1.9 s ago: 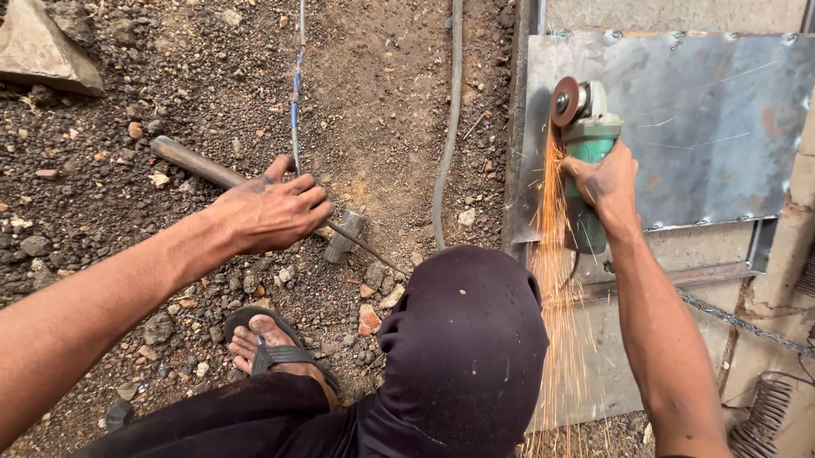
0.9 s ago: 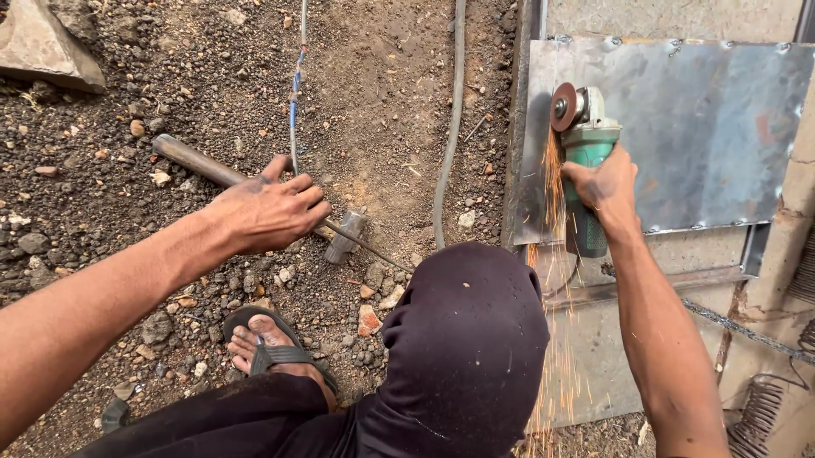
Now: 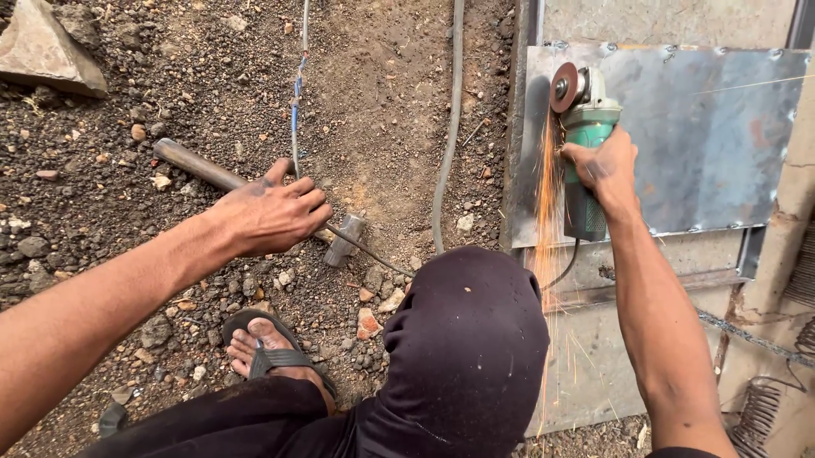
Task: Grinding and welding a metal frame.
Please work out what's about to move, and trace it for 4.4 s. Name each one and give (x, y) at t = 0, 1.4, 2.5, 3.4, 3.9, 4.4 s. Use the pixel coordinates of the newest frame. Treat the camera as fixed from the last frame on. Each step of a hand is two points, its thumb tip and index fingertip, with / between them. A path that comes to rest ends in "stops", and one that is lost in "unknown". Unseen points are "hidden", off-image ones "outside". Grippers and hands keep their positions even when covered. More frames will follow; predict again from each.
green angle grinder: (587, 150) (590, 141) (591, 120) (595, 114) (589, 128) (596, 110)
right hand: (568, 147)/(594, 134) (569, 139)/(591, 125) (569, 120)/(591, 107) (571, 110)/(595, 102) (567, 127)/(590, 114) (572, 108)/(592, 102)

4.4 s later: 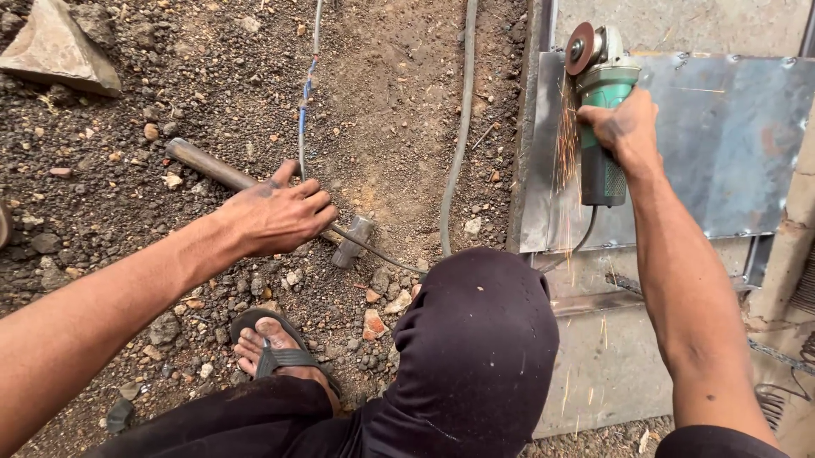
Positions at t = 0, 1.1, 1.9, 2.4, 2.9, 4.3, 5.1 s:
green angle grinder: (604, 117) (599, 126) (600, 136) (600, 136) (605, 139) (606, 145) (589, 333)
left hand: (314, 222)/(316, 214) (313, 220)/(316, 209) (313, 217)/(313, 206) (314, 215)/(317, 201) (315, 215)/(316, 203) (316, 211)/(314, 199) (499, 182)/(473, 185)
right hand: (579, 114)/(600, 108) (578, 124)/(597, 117) (578, 135)/(599, 127) (575, 133)/(597, 129) (581, 136)/(602, 137) (582, 144)/(601, 132) (586, 324)/(576, 310)

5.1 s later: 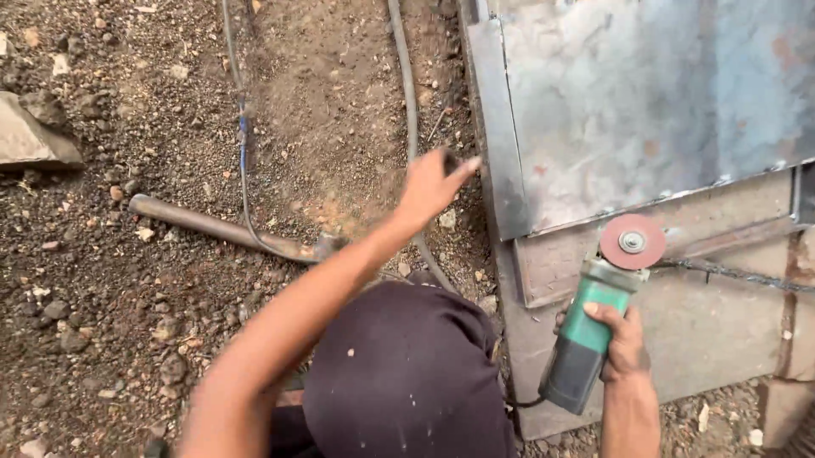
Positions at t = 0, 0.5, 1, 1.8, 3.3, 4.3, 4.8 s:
green angle grinder: (601, 312) (586, 283) (579, 293) (530, 241) (112, 124) hidden hidden
narrow metal strip: (498, 127) (490, 156) (450, 154) (363, 148) stops
left hand: (472, 172)/(449, 180) (484, 133)/(475, 130) unknown
right hand: (594, 303)/(585, 289) (583, 288)/(576, 272) (588, 290)/(580, 272) (558, 195)/(535, 178) (545, 311)/(545, 300) outside outside

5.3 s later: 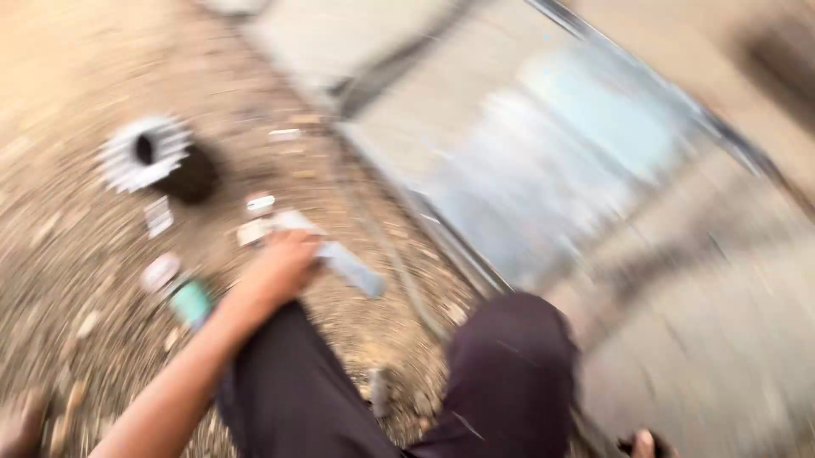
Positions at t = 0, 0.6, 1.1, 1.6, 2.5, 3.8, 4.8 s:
wooden-handled hammer: (363, 387) (363, 387) (363, 387) (173, 291) (364, 215) (503, 185) (497, 206)
left hand: (295, 263)/(294, 241) (71, 295)/(82, 243) outside (144, 295)/(141, 263) (288, 262)/(277, 248) (288, 238)/(290, 219) (282, 230)/(283, 212)
right hand: (655, 422)/(652, 429) outside (335, 110)/(350, 103) (226, 318)/(205, 278) (328, 229)/(332, 216) (444, 145)/(461, 152) (446, 190)/(461, 196)

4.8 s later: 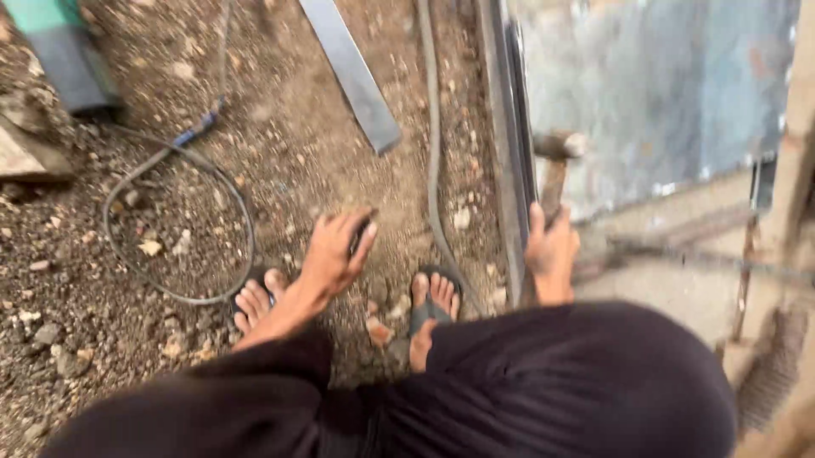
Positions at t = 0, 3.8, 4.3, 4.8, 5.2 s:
orange welding electrode holder: hidden hidden (640, 313) (548, 215) (546, 217)
dark protective glasses: hidden (512, 82) outside outside (720, 10)
left hand: (371, 239)/(369, 217) (511, 110)/(523, 93) outside (696, 46)/(756, 5) (696, 58)/(757, 11)

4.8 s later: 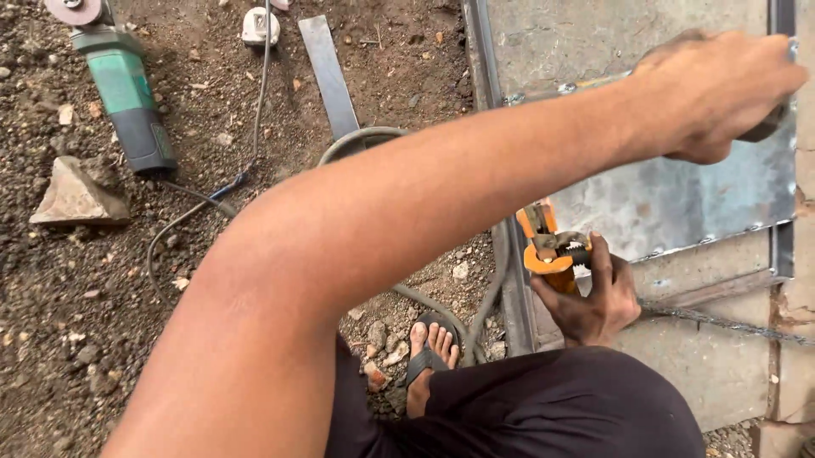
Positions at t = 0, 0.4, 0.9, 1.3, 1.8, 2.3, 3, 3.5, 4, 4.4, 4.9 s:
orange welding electrode holder: (550, 252) (549, 253) (546, 253) (545, 257) (537, 260) (525, 277) (524, 273) stops
dark protective glasses: (726, 87) (725, 96) (733, 100) (736, 108) (739, 98) (739, 107) (732, 110) (733, 110) (732, 110) (727, 114) (725, 119)
left hand: (701, 124)/(758, 95) (700, 134)/(758, 102) (714, 139)/(770, 114) (717, 144)/(776, 113) (728, 140)/(777, 107) (726, 141)/(759, 124) (722, 147)/(772, 117) (721, 141)/(769, 119) (715, 147)/(763, 123) (717, 146)/(763, 120) (713, 151)/(749, 134)
right hand: (535, 274)/(597, 236) (532, 270)/(591, 233) (527, 275)/(587, 234) (526, 274)/(587, 237) (523, 278)/(578, 239) (514, 282)/(562, 261) (513, 282)/(561, 254) (508, 283)/(556, 251) (507, 282)/(556, 248) (508, 284)/(557, 247) (511, 284)/(564, 246)

